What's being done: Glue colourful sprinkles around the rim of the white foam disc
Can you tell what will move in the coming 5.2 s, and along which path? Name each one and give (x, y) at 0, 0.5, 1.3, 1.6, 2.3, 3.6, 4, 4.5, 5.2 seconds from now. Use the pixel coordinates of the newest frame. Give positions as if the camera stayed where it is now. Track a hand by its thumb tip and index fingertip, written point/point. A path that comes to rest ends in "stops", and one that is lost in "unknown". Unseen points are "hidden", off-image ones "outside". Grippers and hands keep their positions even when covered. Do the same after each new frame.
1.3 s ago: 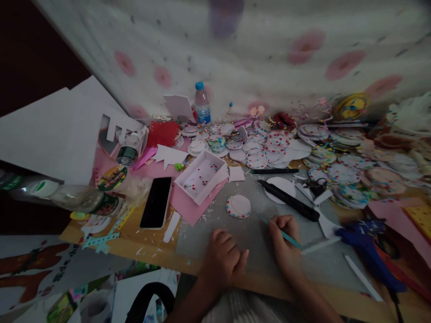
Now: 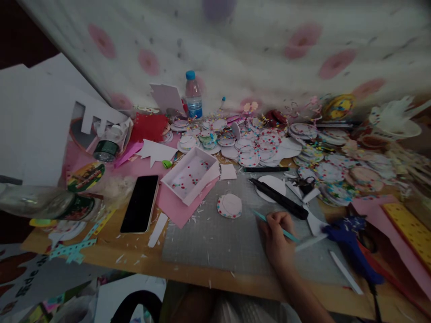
teal tweezers: (275, 226) (279, 231) (322, 205) (272, 175) (218, 167) (211, 180) (211, 182) (227, 172) (278, 248)
white sprinkle tray: (191, 175) (191, 175) (191, 176) (198, 180) (195, 181) stops
right hand: (268, 214)/(275, 224) (272, 220)/(279, 229) (288, 196)/(294, 188) (253, 176)/(259, 171) (209, 174)/(216, 171) (208, 184)/(210, 188) (209, 186)/(210, 188) (214, 175)/(227, 174) (264, 247)/(281, 250)

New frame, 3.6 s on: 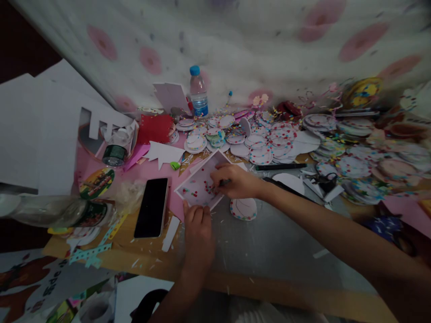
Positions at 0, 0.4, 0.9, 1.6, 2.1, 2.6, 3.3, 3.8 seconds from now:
teal tweezers: (223, 183) (223, 184) (242, 174) (308, 261) (337, 278) (329, 276) (257, 257) (252, 272)
left hand: (204, 218)/(211, 208) (204, 218)/(213, 208) (200, 207)/(208, 204) (259, 253)/(271, 265) (272, 257)/(286, 275) (270, 260)/(284, 281) (253, 242)/(265, 263) (251, 247)/(255, 265)
right hand: (220, 187)/(223, 191) (221, 188)/(223, 191) (227, 178)/(241, 176) (291, 259)/(313, 263) (311, 270)/(339, 280) (306, 269)/(334, 281) (280, 294)/(274, 285) (253, 276)/(258, 308)

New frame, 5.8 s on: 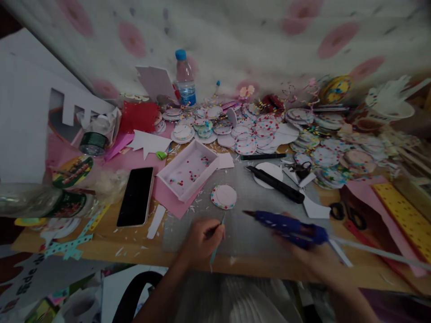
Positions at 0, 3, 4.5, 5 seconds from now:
teal tweezers: (217, 240) (223, 243) (260, 232) (256, 240)
blue hot glue gun: (291, 230) hidden (327, 219) (327, 219)
left hand: (222, 226)/(220, 241) (227, 224)/(229, 240) (228, 247)/(236, 219) (228, 244)/(233, 221)

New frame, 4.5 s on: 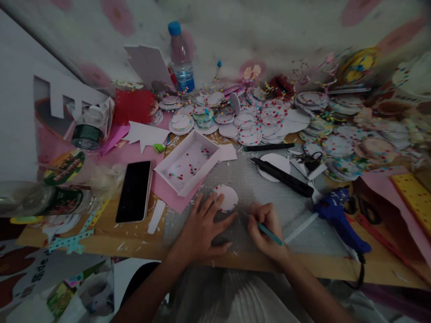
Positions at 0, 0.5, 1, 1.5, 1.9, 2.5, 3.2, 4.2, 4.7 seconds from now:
teal tweezers: (264, 229) (259, 237) (255, 237) (255, 239) (256, 237) (255, 235) (254, 234) (270, 239) (330, 256)
left hand: (229, 242)/(238, 214) (230, 239)/(235, 216) (227, 238)/(230, 216) (225, 237)/(227, 213) (225, 236)/(227, 213) (225, 236)/(228, 214) (225, 236)/(227, 214) (234, 240)/(236, 210) (193, 222)/(198, 213)
right hand: (251, 215)/(260, 223) (248, 223)/(253, 231) (244, 226)/(249, 233) (244, 225)/(248, 236) (244, 224)/(251, 235) (245, 225)/(251, 235) (245, 224)/(250, 234) (259, 225)/(275, 242) (304, 233)/(318, 246)

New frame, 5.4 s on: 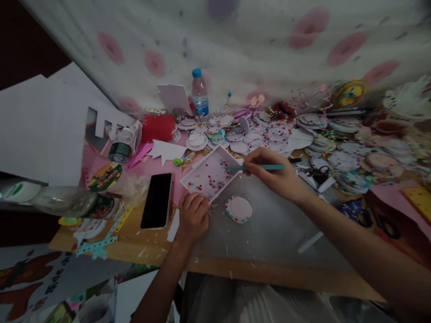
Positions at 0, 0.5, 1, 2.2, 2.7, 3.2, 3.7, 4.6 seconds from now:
teal tweezers: (257, 168) (232, 165) (226, 162) (230, 177) (224, 179) (234, 165) (278, 183) (224, 173)
right hand: (246, 166)/(247, 166) (221, 169)/(221, 169) (214, 166)/(217, 165) (225, 182)/(228, 178) (222, 184)/(222, 181) (220, 171)/(229, 165) (258, 179)/(274, 181) (219, 179)/(218, 180)

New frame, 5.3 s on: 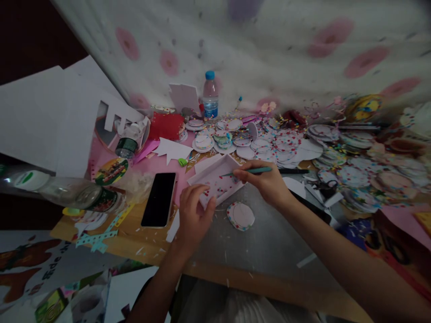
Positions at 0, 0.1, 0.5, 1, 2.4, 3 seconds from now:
teal tweezers: (249, 171) (252, 179) (273, 211) (299, 237) (321, 260) (259, 277)
left hand: (213, 197)/(212, 190) (219, 194)/(217, 186) (234, 211)/(237, 210) (253, 233)/(257, 241) (229, 209)/(237, 207) (256, 241)/(271, 272)
right hand: (233, 174)/(237, 175) (237, 178)/(241, 180) (256, 207)/(257, 210) (284, 232)/(283, 233) (304, 261)/(310, 259) (271, 307)/(270, 293)

